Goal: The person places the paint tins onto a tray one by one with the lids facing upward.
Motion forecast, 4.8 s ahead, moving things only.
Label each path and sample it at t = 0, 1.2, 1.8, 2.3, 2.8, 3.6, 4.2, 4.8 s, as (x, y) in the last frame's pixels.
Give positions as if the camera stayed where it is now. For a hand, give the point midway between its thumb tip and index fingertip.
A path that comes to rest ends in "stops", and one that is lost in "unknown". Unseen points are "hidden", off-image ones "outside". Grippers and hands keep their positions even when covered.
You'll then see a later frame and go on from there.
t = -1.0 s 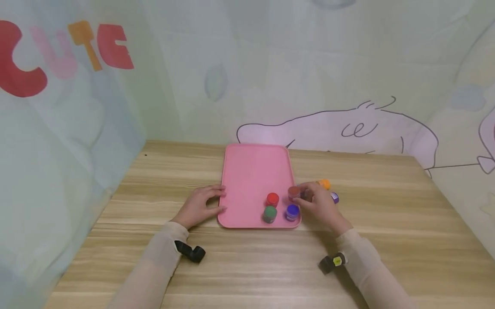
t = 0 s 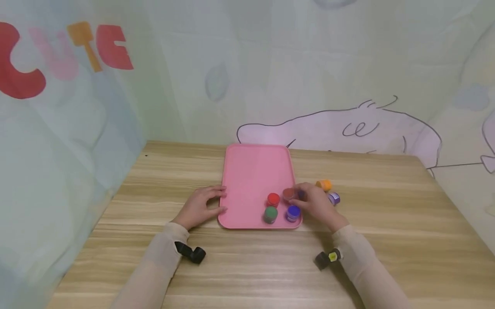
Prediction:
right hand: (279, 196) (281, 194) (282, 194) (283, 192) (285, 192) (293, 190) (294, 191) unknown

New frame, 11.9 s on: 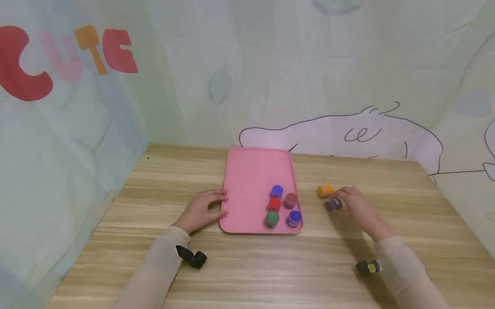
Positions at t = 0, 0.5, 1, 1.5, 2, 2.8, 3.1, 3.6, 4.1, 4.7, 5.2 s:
purple paint tin: (333, 204) (332, 204) (332, 203) (331, 202) (327, 201) (312, 192) (308, 191) (301, 188) (296, 187) (292, 186) (292, 187)
right hand: (322, 203) (322, 204) (321, 203) (320, 202) (316, 201) (301, 193) (296, 191) (290, 189) (285, 187) stops

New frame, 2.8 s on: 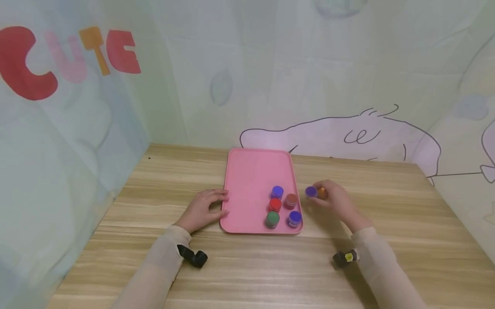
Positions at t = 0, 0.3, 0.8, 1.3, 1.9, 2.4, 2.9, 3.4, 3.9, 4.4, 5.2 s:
purple paint tin: (312, 192) (308, 191) (301, 189) (296, 187) (293, 186) stops
right hand: (301, 193) (296, 192) (291, 189) (285, 188) (282, 187) (282, 188) (282, 188) (284, 187) (291, 185) (302, 185) (313, 190)

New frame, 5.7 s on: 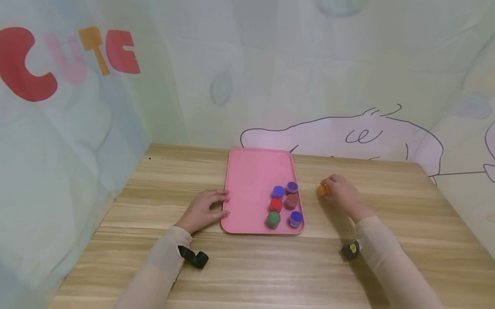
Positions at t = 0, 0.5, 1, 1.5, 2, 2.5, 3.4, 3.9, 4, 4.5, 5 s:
orange paint tin: (323, 191) (323, 188) (320, 184) (313, 183) (307, 182) (304, 178) (296, 175) (293, 175) stops
right hand: (312, 190) (313, 188) (309, 185) (300, 182) (295, 180) (292, 177) (284, 176) (282, 175) stops

